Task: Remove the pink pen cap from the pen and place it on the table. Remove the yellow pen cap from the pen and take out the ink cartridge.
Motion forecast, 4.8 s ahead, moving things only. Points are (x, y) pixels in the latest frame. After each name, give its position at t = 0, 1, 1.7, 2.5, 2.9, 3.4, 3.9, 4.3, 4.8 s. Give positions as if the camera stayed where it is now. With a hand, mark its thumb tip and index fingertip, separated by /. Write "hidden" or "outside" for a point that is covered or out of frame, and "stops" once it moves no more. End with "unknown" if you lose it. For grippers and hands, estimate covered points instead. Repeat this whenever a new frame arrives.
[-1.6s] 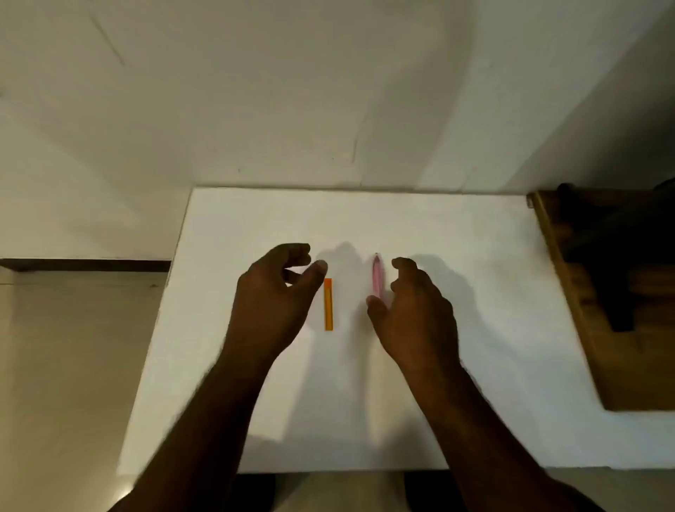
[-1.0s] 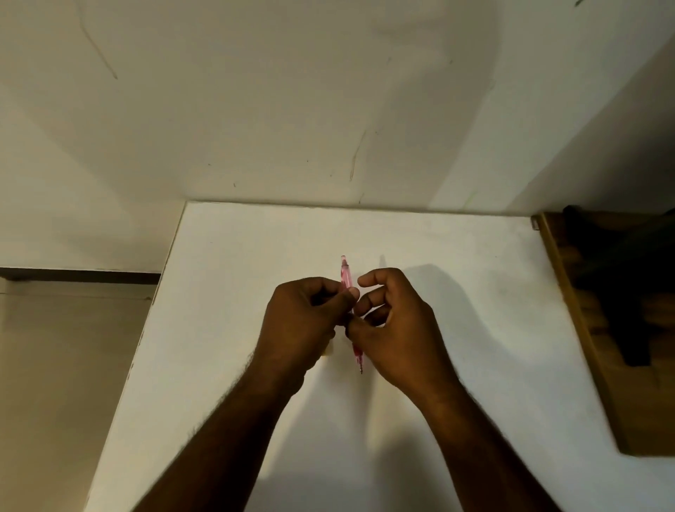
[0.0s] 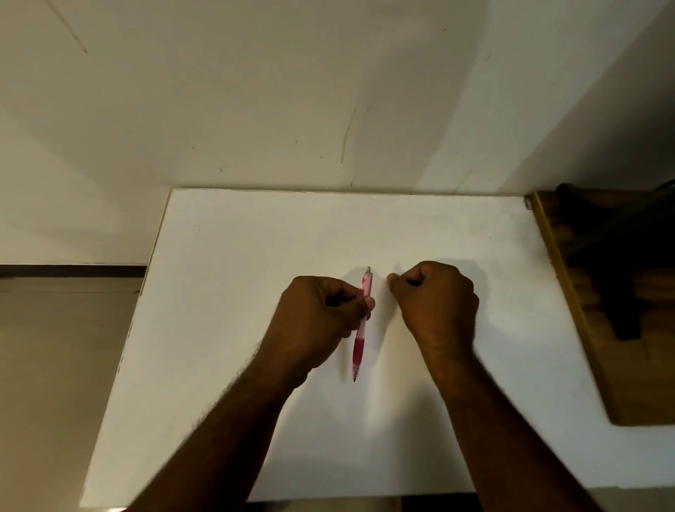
tiny pencil eraser plug: (369, 269) (382, 268) (406, 280) (406, 280) (406, 280) (406, 280) (406, 280) hidden hidden
yellow lead refill tube: (316, 325) (316, 325) (316, 325) (316, 325) (317, 305) (297, 310) (263, 301) (282, 299) (320, 289)
small orange tube cap: (315, 290) (315, 290) (315, 290) (315, 290) (333, 284) (338, 276) hidden hidden hidden
left hand: (369, 298)/(371, 307) (375, 305)/(377, 312) (372, 303)/(369, 315) (331, 301)/(301, 305) (329, 298)/(313, 302) (319, 305)/(313, 300) (307, 291)/(292, 289) (313, 297)/(308, 285) (335, 288)/(334, 279)
right hand: (396, 268)/(403, 287) (386, 256)/(384, 264) (416, 257)/(417, 272) (348, 309)/(364, 304) (360, 264)/(368, 268) (341, 270)/(342, 265) (310, 297)/(307, 293) (328, 278)/(321, 270) (347, 279)/(341, 269)

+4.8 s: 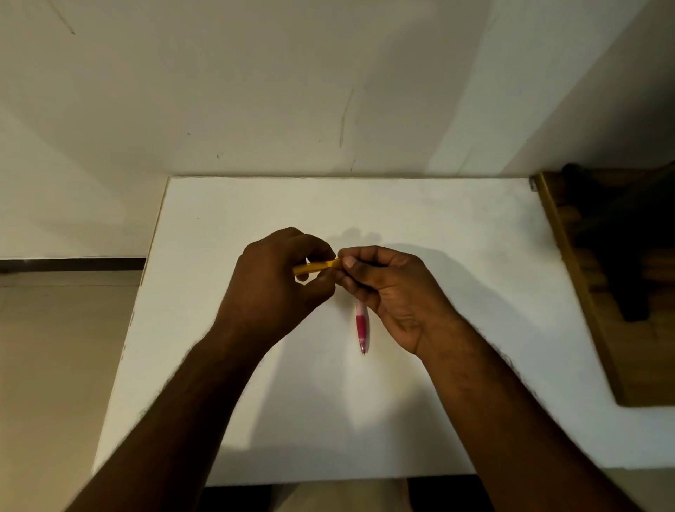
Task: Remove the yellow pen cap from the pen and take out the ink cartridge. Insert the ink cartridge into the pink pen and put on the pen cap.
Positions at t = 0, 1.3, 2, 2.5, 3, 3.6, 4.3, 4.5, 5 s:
yellow lead refill tube: (314, 267) (321, 264) (318, 271) (313, 264) (315, 259) (315, 251) hidden hidden hidden
thin dark pencil lead: hidden hidden hidden (350, 257) (350, 248) (363, 226) (365, 238) (362, 240) (357, 240)
left hand: (334, 272)/(333, 263) (335, 275)/(339, 259) (327, 277)/(332, 266) (321, 270)/(327, 259) (327, 262)/(329, 251) (314, 252)/(315, 247) (322, 257)/(315, 237) (345, 250)/(339, 242) (337, 244)/(339, 253)
right hand: (347, 264)/(341, 254) (351, 260)/(339, 255) (373, 224)/(351, 247) (361, 249)/(356, 257) (360, 238)/(361, 250) (394, 217)/(389, 221) (390, 225)/(385, 231) (384, 226)/(380, 234) (366, 238)/(362, 238)

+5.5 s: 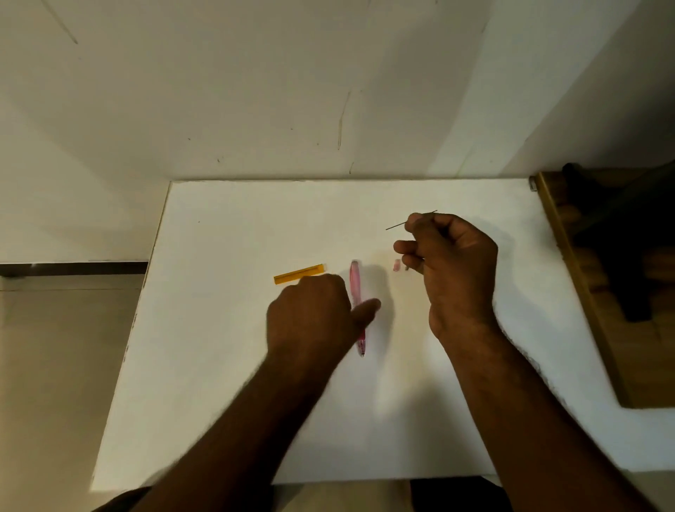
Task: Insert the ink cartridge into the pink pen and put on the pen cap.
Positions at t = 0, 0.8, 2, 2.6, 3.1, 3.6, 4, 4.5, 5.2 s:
pink mechanical pencil: (358, 302) (341, 247) (337, 245) (336, 246) (337, 246) (340, 248) stops
small pink pencil cap: (397, 265) (397, 265) (397, 265) (397, 265) (397, 265) (397, 265) (397, 265) (397, 265) (393, 234)
tiny pencil eraser plug: (407, 267) (407, 267) (407, 267) (407, 267) (402, 260) (389, 226) (387, 229) (385, 232) (382, 232)
left hand: (379, 295)/(340, 310) (335, 262)/(335, 251) (327, 255)/(329, 248) (326, 256)/(328, 250) (329, 255)/(331, 249) stops
right hand: (416, 218)/(413, 222) (418, 203)/(409, 211) (409, 225)/(392, 215) (416, 260)/(417, 261) (406, 255)/(405, 266) (399, 226)/(393, 227) (395, 229)/(390, 232) (407, 243)/(406, 242) (404, 230)/(401, 222)

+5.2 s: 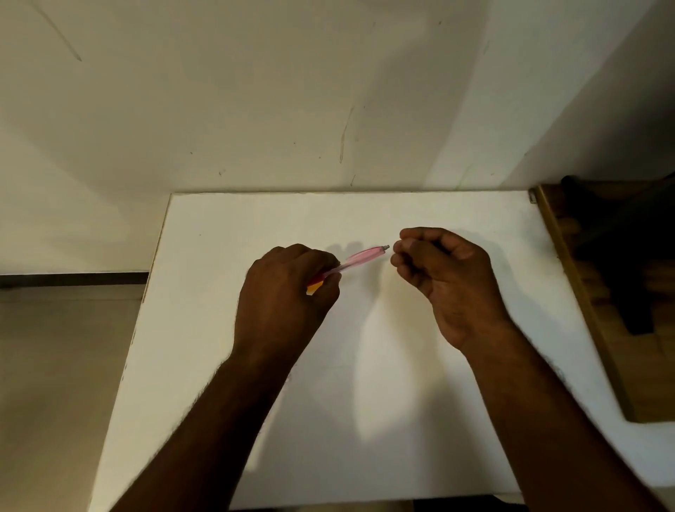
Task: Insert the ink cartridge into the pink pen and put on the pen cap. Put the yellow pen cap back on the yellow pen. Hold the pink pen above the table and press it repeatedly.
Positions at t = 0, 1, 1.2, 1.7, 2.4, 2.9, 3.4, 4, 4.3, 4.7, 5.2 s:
pink mechanical pencil: (341, 267) (340, 273) (354, 272) (367, 293) (373, 304) (373, 304) (373, 304) (373, 304) (373, 304) (373, 304) (379, 266)
small pink pencil cap: (397, 248) (384, 255) (383, 230) (366, 242) (367, 254) (367, 254) (367, 254) (367, 254) (367, 254) (367, 254) (409, 219)
yellow lead refill tube: (313, 287) (313, 287) (313, 287) (313, 287) (313, 287) (302, 286) (319, 280) (328, 279) (326, 284) (324, 294) (325, 303)
small orange tube cap: hidden hidden hidden hidden (315, 309) (316, 307) (360, 266) (356, 268) (349, 273) (328, 277) (328, 276)
left hand: (334, 273)/(336, 268) (333, 275)/(335, 270) (352, 280)/(349, 274) (371, 296)/(351, 281) (298, 271)/(296, 268) (307, 284)/(296, 266) (325, 280)/(320, 276) (336, 282)/(332, 277) (334, 286)/(329, 282) (333, 289)/(316, 287) (337, 279)/(310, 282)
right hand: (407, 245)/(404, 237) (392, 254)/(388, 244) (376, 259)/(386, 226) (369, 281)/(374, 270) (323, 298)/(337, 289) (317, 299)/(321, 296) (364, 266)/(367, 258) (361, 268)/(361, 263) (358, 271)/(354, 264) (364, 284)/(373, 255) (392, 243)/(378, 229)

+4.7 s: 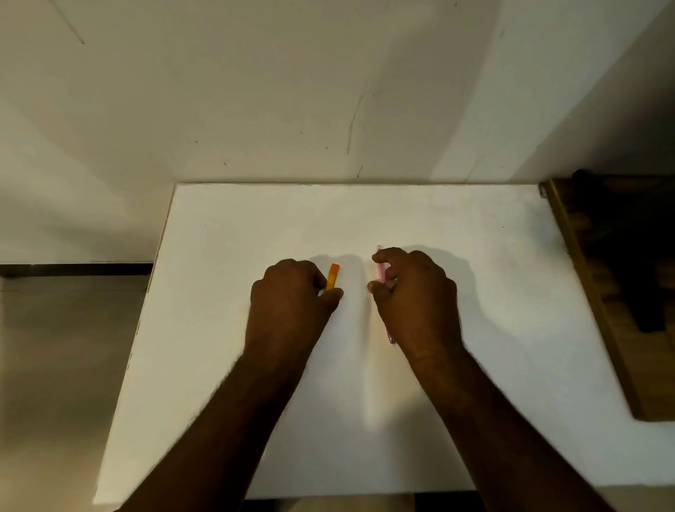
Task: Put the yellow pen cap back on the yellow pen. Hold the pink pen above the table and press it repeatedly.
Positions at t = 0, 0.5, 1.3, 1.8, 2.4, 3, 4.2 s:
pink mechanical pencil: (384, 287) (389, 258) (428, 259) (428, 261) (431, 259) (429, 259) (421, 260)
small pink pencil cap: (380, 247) (418, 212) (472, 233) (471, 235) (474, 233) (473, 232) (463, 232)
left hand: (339, 282)/(322, 280) (343, 273)/(315, 275) (327, 251)/(310, 238) (327, 255)/(308, 239) (327, 257)/(307, 240) (326, 257)/(306, 239) (329, 260)/(312, 248)
right hand: (370, 278)/(380, 249) (400, 236)/(386, 222) (471, 224)/(451, 250) (469, 228)/(452, 253) (471, 226)/(449, 255) (470, 226)/(448, 252) (459, 227)/(441, 254)

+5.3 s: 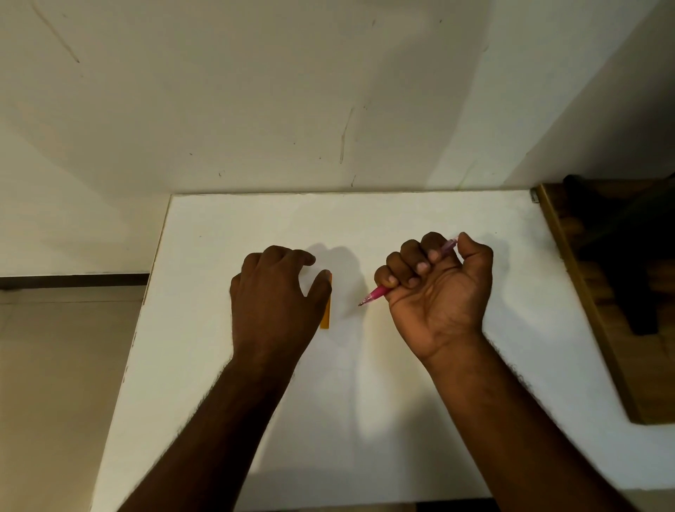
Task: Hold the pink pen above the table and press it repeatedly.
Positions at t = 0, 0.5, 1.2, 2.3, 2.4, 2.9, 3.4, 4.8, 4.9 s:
pink mechanical pencil: (409, 272) (411, 271) (407, 273) (393, 273) (394, 273) (396, 271) (411, 271) stops
right hand: (452, 235)/(433, 260) (456, 234)/(435, 259) (450, 234)/(429, 261) (410, 240)/(389, 280) (410, 240)/(389, 280) (418, 236)/(401, 273) (456, 234)/(436, 260) stops

